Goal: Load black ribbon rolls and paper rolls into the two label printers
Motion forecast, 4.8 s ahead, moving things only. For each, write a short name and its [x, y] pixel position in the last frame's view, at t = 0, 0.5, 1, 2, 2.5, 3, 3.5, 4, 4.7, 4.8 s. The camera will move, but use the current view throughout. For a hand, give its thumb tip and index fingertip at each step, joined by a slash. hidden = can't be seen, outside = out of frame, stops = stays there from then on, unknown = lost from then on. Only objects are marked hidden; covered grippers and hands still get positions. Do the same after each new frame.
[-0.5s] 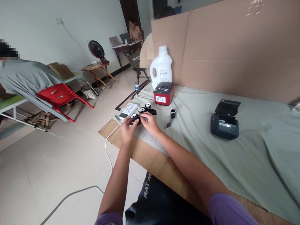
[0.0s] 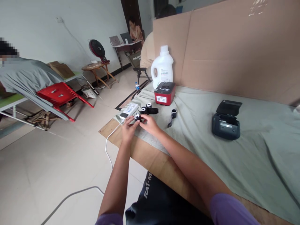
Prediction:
black ribbon roll with loose printed tail: [143, 111] [143, 111] [143, 111] [142, 112] [148, 108] [198, 134] [212, 130] [204, 128] stops
left hand: [139, 121]/[136, 118] [139, 121]/[136, 118] [138, 117]/[135, 114] [137, 119]/[133, 115] [133, 121]/[130, 113] [176, 137]/[177, 131] [209, 134]/[210, 126] [203, 128]/[198, 118] [208, 135]/[200, 119] [207, 134]/[198, 119]
right hand: [139, 122]/[136, 118] [139, 122]/[136, 120] [147, 116]/[145, 113] [145, 113]/[142, 110] [154, 111]/[151, 105] [200, 135]/[202, 132] [217, 128]/[217, 132] [215, 129]/[216, 125] [227, 130]/[231, 132] [229, 130]/[234, 131]

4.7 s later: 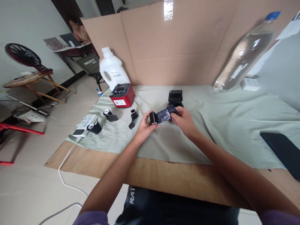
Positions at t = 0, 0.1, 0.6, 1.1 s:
right hand: [172, 115]/[175, 115] [173, 114]/[176, 114] [179, 109]/[182, 106] [180, 108]/[183, 104]

